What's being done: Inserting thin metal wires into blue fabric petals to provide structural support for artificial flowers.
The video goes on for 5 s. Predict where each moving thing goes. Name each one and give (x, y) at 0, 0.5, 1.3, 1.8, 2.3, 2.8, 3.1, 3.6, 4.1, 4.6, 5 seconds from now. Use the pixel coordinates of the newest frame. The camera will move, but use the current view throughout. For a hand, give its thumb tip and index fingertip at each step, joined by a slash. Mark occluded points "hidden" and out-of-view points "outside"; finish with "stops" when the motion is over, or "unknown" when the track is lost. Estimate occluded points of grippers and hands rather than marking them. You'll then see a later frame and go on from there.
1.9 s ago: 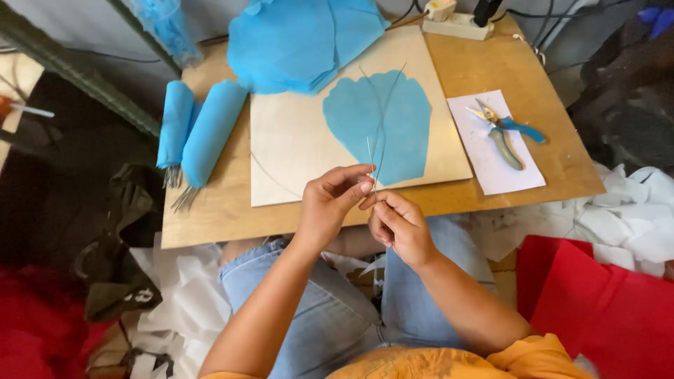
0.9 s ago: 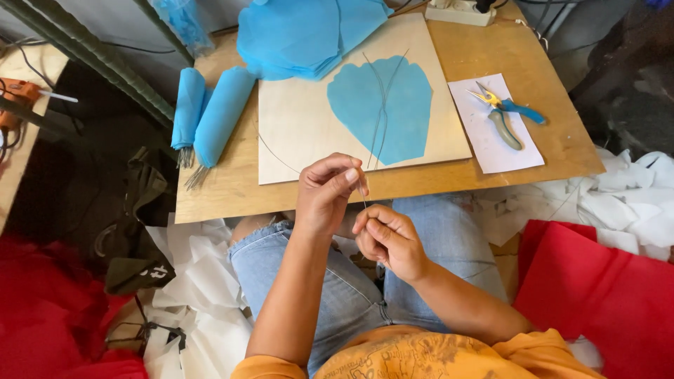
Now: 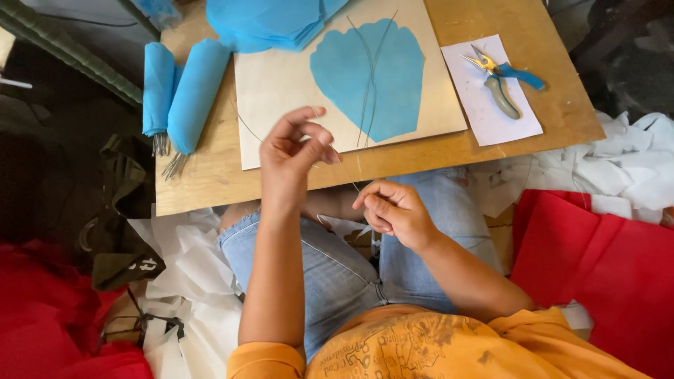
long thin metal wire: (356, 187) (358, 186) (365, 177) (366, 183) (349, 195) (351, 201) (360, 200) (364, 201) (363, 212) (360, 205) (448, 158)
left hand: (327, 134)/(319, 110) (344, 146)/(337, 128) (364, 162)/(360, 151) (360, 161)/(352, 147) (335, 165)/(309, 121) (353, 181)/(341, 149) (359, 179)/(347, 157) (365, 186)/(355, 169) (353, 184)/(347, 172) (348, 179)/(346, 167) (336, 74)/(340, 64)
right hand: (370, 197)/(358, 205) (370, 196)/(357, 206) (374, 183)/(363, 192) (374, 192)/(363, 201) (367, 210)/(359, 218) (367, 219)/(356, 228) (374, 219)/(364, 228) (368, 215)/(358, 214) (370, 226)/(359, 228) (369, 217)/(357, 223) (446, 169)/(430, 169)

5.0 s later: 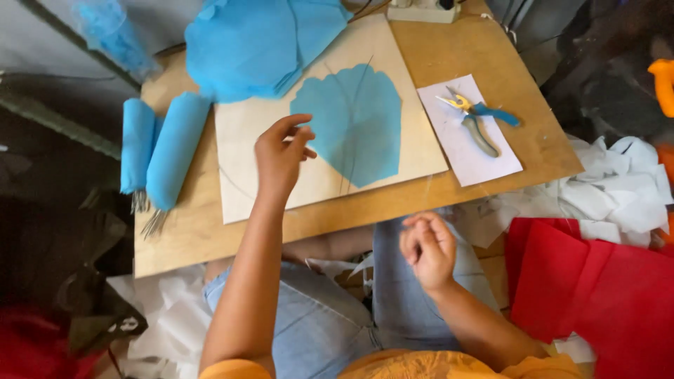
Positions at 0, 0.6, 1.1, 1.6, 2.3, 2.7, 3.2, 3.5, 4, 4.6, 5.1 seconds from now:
long thin metal wire: (424, 211) (431, 182) (434, 186) (431, 197) (426, 199) (425, 199) (416, 197) (367, 213) (340, 230) (342, 235) (395, 148)
short thin metal wire: (352, 124) (359, 119) (346, 124) (341, 117) (341, 108) (336, 98) (343, 153) (335, 182) (285, 182) (318, 198) (342, 127)
left hand: (306, 132)/(309, 120) (353, 101)/(347, 106) (351, 96)/(345, 98) (341, 99)/(334, 95) (337, 100)/(336, 97) (337, 92)/(326, 80) (345, 145)/(341, 119) (332, 172)/(321, 153) (305, 197)/(301, 188) (315, 195)/(315, 190) (336, 113)/(335, 105)
right hand: (424, 222)/(408, 222) (431, 199)/(415, 200) (435, 203)/(419, 206) (433, 215)/(417, 218) (426, 218)/(411, 220) (426, 219)/(411, 221) (416, 206)/(404, 208) (371, 218)/(364, 220) (348, 247)/(350, 238) (345, 248)/(344, 233) (387, 160)/(385, 148)

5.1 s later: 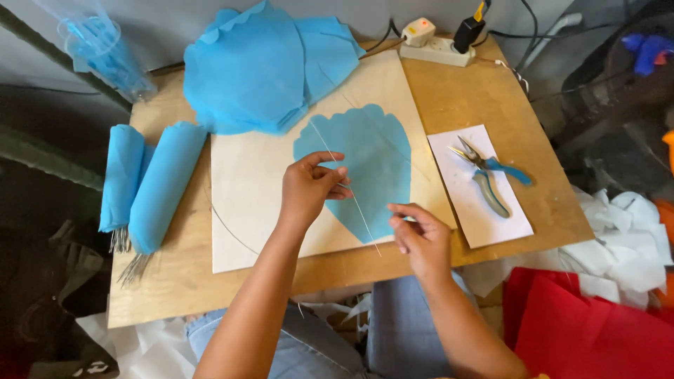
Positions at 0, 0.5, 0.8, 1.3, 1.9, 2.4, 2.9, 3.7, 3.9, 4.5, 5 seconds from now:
long thin metal wire: (405, 211) (455, 187) (479, 197) (467, 246) (385, 330) (381, 320) (372, 332) (390, 350) (384, 356) (380, 370) (341, 343)
short thin metal wire: (348, 184) (344, 243) stops
short thin metal wire: (379, 135) (379, 135) (383, 147) (400, 201) (357, 285) (325, 274) (293, 273) (320, 337) (324, 335) (316, 347) (332, 337)
left hand: (342, 171)/(340, 160) (357, 110)/(359, 114) (350, 109)/(349, 108) (401, 206)/(400, 194) (356, 293)/(354, 278) (317, 260)/(318, 238) (263, 230)/(258, 205) (280, 304)/(278, 291) (279, 303)/(278, 293) (277, 308)/(273, 292) (306, 300)/(303, 289)
right hand: (395, 223)/(393, 210) (444, 209)/(446, 197) (471, 221)/(473, 208) (461, 260)/(467, 257) (396, 354)/(395, 347) (405, 359)/(410, 352) (407, 371)/(407, 366) (411, 363)/(409, 366) (406, 367)/(404, 369) (398, 373)/(393, 351) (371, 364)/(352, 346)

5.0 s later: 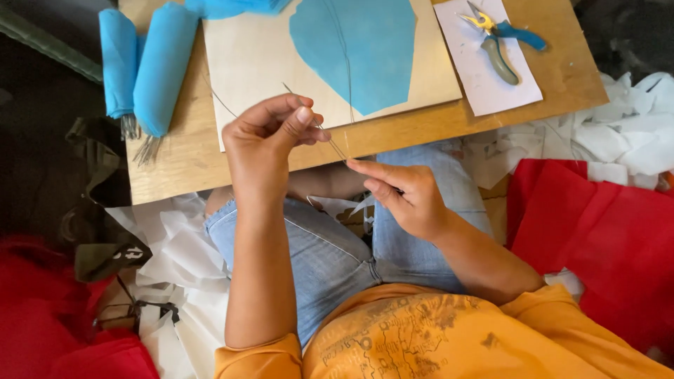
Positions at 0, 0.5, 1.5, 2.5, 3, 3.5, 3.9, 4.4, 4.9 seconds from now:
long thin metal wire: (342, 155) (357, 154) (344, 144) (422, 187) (420, 192) (422, 191) (421, 190) (417, 185) (418, 167)
short thin metal wire: (333, 147) (342, 134) (321, 109) (418, 181) (417, 185) (418, 185) (417, 184) (413, 177) (403, 150)
left hand: (307, 109)/(305, 104) (309, 68)/(302, 59) (272, 33)/(264, 23) (404, 153)/(400, 149) (401, 157)/(400, 149) (403, 156)/(401, 151) (401, 156)/(400, 151) (397, 148)/(396, 140) (381, 128)/(380, 122)
right hand: (370, 177)/(352, 159) (371, 168)/(367, 168) (400, 225)/(404, 237) (401, 140)/(395, 123) (393, 139)/(397, 140) (390, 137)/(397, 139) (389, 136)/(397, 139) (384, 131)/(389, 129) (351, 91)/(355, 89)

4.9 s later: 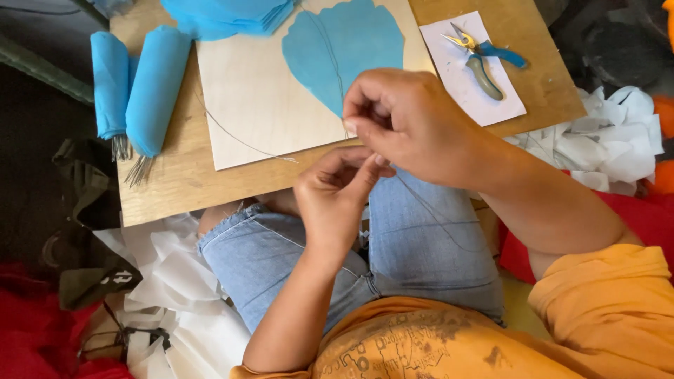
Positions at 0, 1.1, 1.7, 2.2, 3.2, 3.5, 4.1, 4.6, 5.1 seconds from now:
long thin metal wire: (419, 200) (388, 189) (390, 192) (359, 175) (352, 181) (357, 172) (365, 194) (337, 178) (339, 175)
short thin metal wire: (403, 183) (361, 154) (346, 114) (311, 119) (325, 122) (341, 119) (325, 147) (280, 133) (229, 122)
left hand: (380, 161)/(378, 155) (339, 111)/(335, 108) (371, 172)/(371, 160) (343, 163)/(339, 155) (341, 146)/(336, 144) (338, 149)/(330, 127) (342, 173)/(341, 162) (314, 158)/(309, 154) (308, 156)/(301, 157)
right hand: (352, 128)/(356, 126) (356, 157)/(355, 147) (356, 135)/(359, 129) (350, 134)/(345, 117) (348, 176)/(351, 167) (347, 150)/(348, 140) (327, 143)/(319, 123) (349, 187)/(344, 181) (349, 183)/(346, 178)

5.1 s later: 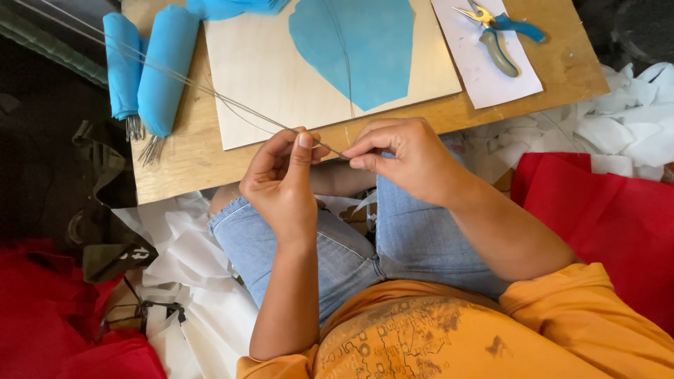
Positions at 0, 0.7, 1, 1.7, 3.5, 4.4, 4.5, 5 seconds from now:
needle-nose pliers with blue and grey handles: (491, 25) (491, 25) (491, 25) (491, 25) hidden (391, 165) (387, 165) (387, 172)
long thin metal wire: (339, 154) (387, 205) (402, 213) (403, 201) (389, 204) (401, 191) stops
short thin metal wire: (226, 99) hidden hidden hidden hidden hidden hidden (279, 243)
left hand: (307, 134)/(300, 135) (389, 210)/(369, 185) (397, 219)/(403, 225) (392, 214)/(408, 212) (372, 213)/(385, 208) (382, 205)/(394, 197) (382, 205)/(393, 196) (377, 217)/(392, 196)
right hand: (349, 163)/(347, 158) (397, 199)/(398, 207) (413, 195)/(413, 199) (420, 187)/(415, 194) unknown

